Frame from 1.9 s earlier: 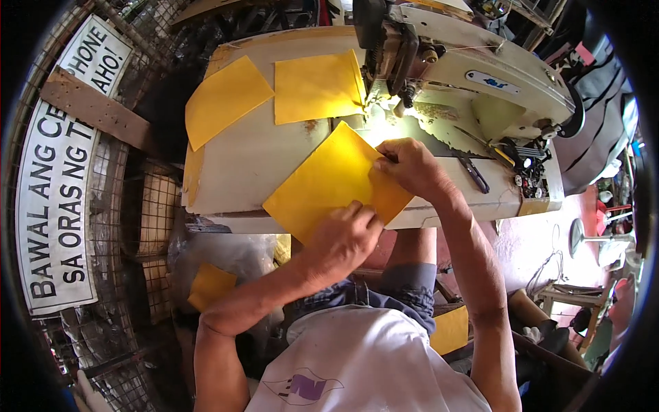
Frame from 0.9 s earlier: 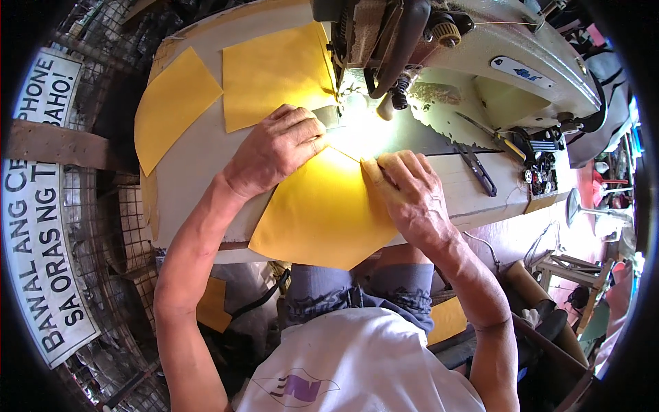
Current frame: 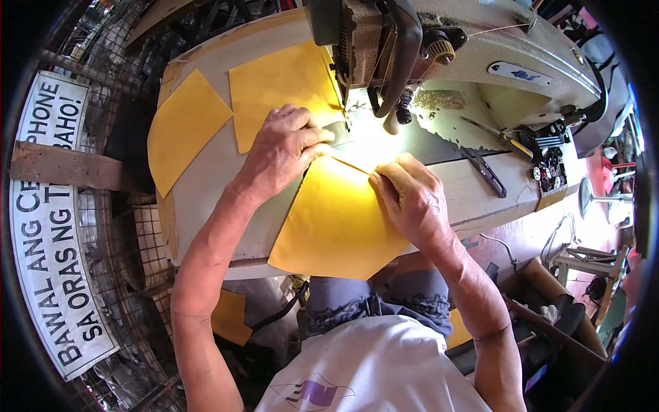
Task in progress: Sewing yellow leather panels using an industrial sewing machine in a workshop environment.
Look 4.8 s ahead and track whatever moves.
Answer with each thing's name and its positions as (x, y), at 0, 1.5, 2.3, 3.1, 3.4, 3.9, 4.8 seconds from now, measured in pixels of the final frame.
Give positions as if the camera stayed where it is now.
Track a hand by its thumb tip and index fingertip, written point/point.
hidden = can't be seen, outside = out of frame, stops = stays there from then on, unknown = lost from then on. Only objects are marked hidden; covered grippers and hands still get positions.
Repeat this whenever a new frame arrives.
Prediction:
yellow leather panel: (338, 218) (349, 211) (307, 219) (304, 202) (305, 196) (302, 193) (300, 179)
left hand: (322, 150)/(321, 141) (329, 140)/(332, 132) (351, 185)/(349, 160) (350, 171)/(350, 141) (351, 167)/(351, 140) (344, 168)/(349, 146) (351, 176)/(353, 155)
right hand: (379, 179)/(384, 177) (397, 170)/(390, 155) (379, 236)/(377, 212) (371, 219)/(372, 209) (370, 215)/(371, 203) (363, 211)/(365, 201) (369, 227)/(374, 200)

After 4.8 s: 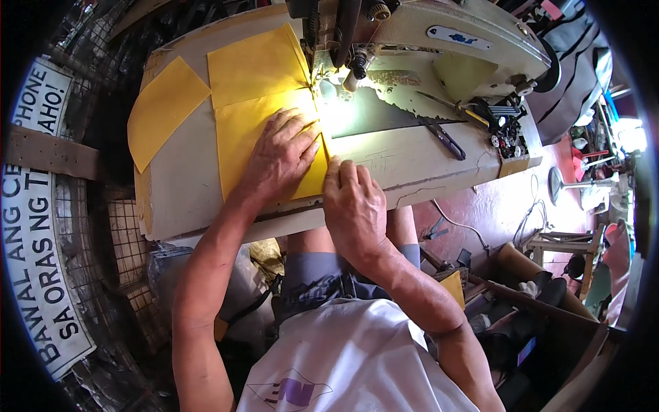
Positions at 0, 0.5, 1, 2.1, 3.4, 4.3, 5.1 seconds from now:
yellow leather panel: (258, 66) (258, 66) (258, 66) (258, 66) (258, 66) (258, 66) (242, 29)
yellow leather panel: (270, 147) (271, 149) (274, 146) (272, 153) (265, 106) (258, 76) (259, 72)
purple thread snips: (446, 140) (446, 140) (446, 140) (446, 140) (446, 140) (446, 140) (362, 58)
left hand: (317, 145)/(319, 126) (315, 167)/(320, 145) (310, 169)/(323, 149) (315, 190)/(326, 176) (311, 150)/(320, 136) (295, 111)/(302, 97) (292, 32)/(288, 27)
right hand: (335, 191)/(339, 165) (335, 192)/(341, 165) (326, 200)/(332, 185) (348, 214)/(340, 189) (339, 174)/(333, 150) (366, 146)/(364, 119) (403, 61)/(395, 49)

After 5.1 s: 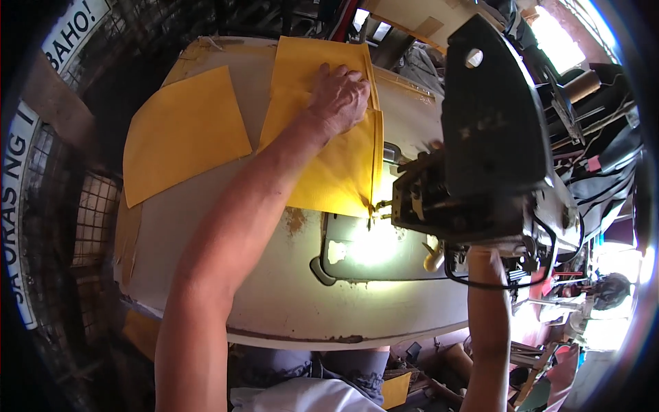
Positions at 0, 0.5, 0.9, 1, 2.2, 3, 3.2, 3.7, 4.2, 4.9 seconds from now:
yellow leather panel: (321, 72) (332, 69) (346, 62) (323, 69) (444, 407) (408, 395) (390, 400) stops
yellow leather panel: (183, 134) (183, 134) (183, 134) (183, 134) (183, 134) (183, 134) (183, 134) (183, 134) (190, 123) (194, 121)
purple thread snips: (429, 180) (396, 110) hidden hidden (464, 292) stops
left hand: (365, 100)/(363, 91) (374, 104)/(370, 82) (363, 87)/(369, 78) (357, 72)/(364, 65) (204, 207)/(207, 187) (197, 206)/(201, 187) (213, 225)/(217, 210) (204, 147)/(202, 134) (204, 142)/(203, 135) (197, 141)/(198, 136)
right hand: (460, 195)/(461, 182) (402, 117)/(394, 104) (453, 223)/(456, 206) (443, 254)/(448, 234) (434, 406)/(435, 398) (383, 375)/(387, 365) (387, 378)/(400, 370) (394, 383)/(407, 382) (416, 341)/(423, 334) (411, 304)/(417, 294)

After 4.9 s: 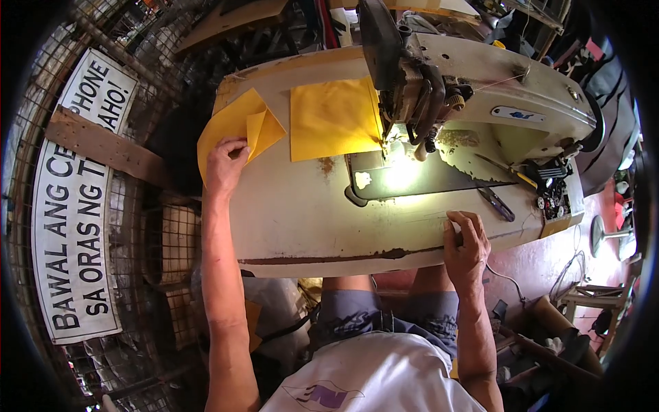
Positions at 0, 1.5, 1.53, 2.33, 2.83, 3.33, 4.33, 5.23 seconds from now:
yellow leather panel: (241, 132) (392, 227) (392, 227) (396, 226) (398, 221) (392, 231) (390, 227) (384, 233)
left hand: (248, 147)/(248, 143) (373, 180)/(378, 169) (373, 179)/(378, 168) (357, 183)/(374, 173) (359, 189)/(372, 177) (371, 173)/(364, 168) (373, 161)/(371, 157) (381, 198)/(379, 180)
right hand: (451, 226)/(452, 215) (421, 196)/(420, 185) (421, 195)/(421, 184) (429, 211)/(418, 191) (430, 217)/(419, 192) (413, 190)/(419, 185) (414, 184)/(416, 174) (418, 214)/(413, 205)

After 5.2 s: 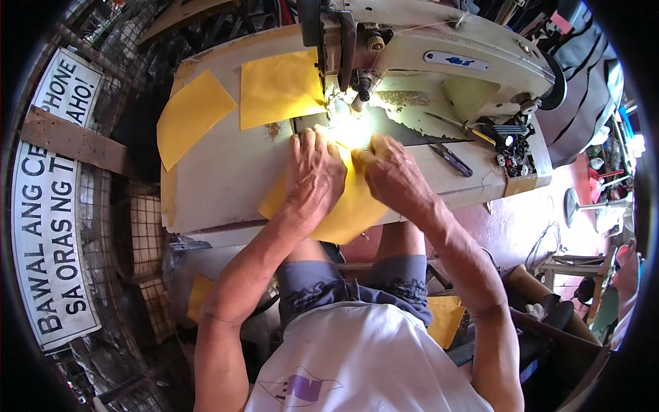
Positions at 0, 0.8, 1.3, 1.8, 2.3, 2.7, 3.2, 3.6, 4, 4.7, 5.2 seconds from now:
yellow leather panel: (329, 192) (288, 173) (283, 167) (281, 157) stops
left hand: (327, 160)/(324, 142) (320, 148)/(324, 127) (315, 146)/(324, 125) (322, 149)/(326, 130) (323, 148)/(326, 130) (321, 154)/(327, 143) (323, 158)/(330, 148) (325, 174)/(333, 163) (322, 179)/(334, 168) stops
right hand: (366, 173)/(360, 165) (344, 191)/(344, 161) (339, 179)/(336, 154) (335, 170)/(337, 146) (342, 177)/(348, 175) (338, 194)/(340, 172) (338, 196)/(342, 184) (339, 201)/(342, 185) (343, 208)/(343, 180) (356, 208)/(347, 186) (347, 222)/(343, 190)

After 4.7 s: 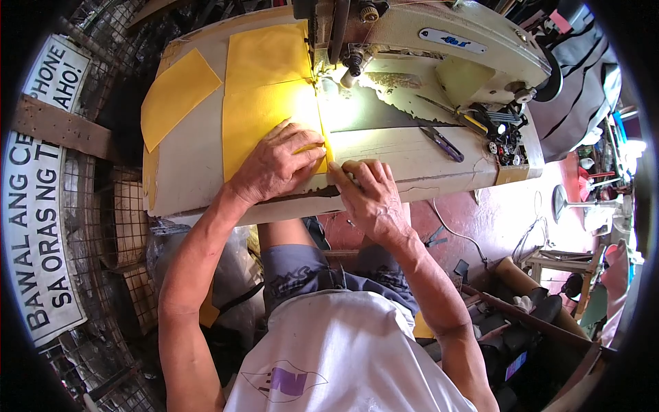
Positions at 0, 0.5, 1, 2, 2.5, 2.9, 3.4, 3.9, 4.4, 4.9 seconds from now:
yellow leather panel: (268, 57) (268, 57) (268, 57) (268, 57) (259, 21) (263, 20) (262, 19) (263, 13) (258, 132) (456, 262)
yellow leather panel: (274, 131) (270, 130) (270, 117) (264, 67) stops
purple thread snips: (443, 143) (443, 143) (443, 143) (443, 143) (376, 68) (326, 27) (317, 26) (371, 69) (431, 133) (431, 133)
left hand: (314, 161)/(323, 152) (312, 162)/(323, 149) (311, 154)/(322, 140) (300, 95)/(303, 86) (295, 30)/(296, 20) (304, 33)/(302, 22) (303, 31)/(300, 19) (296, 25)/(298, 18) (300, 192)/(306, 172) (167, 106)/(163, 96)
right hand: (344, 190)/(336, 167) (335, 205)/(332, 171) (335, 196)/(333, 164) (372, 149)/(378, 116) (432, 113)/(427, 103) (339, 33)/(331, 25) (330, 31)/(319, 24) (394, 61)/(388, 48) (378, 161)/(353, 164) (478, 277)/(477, 267)

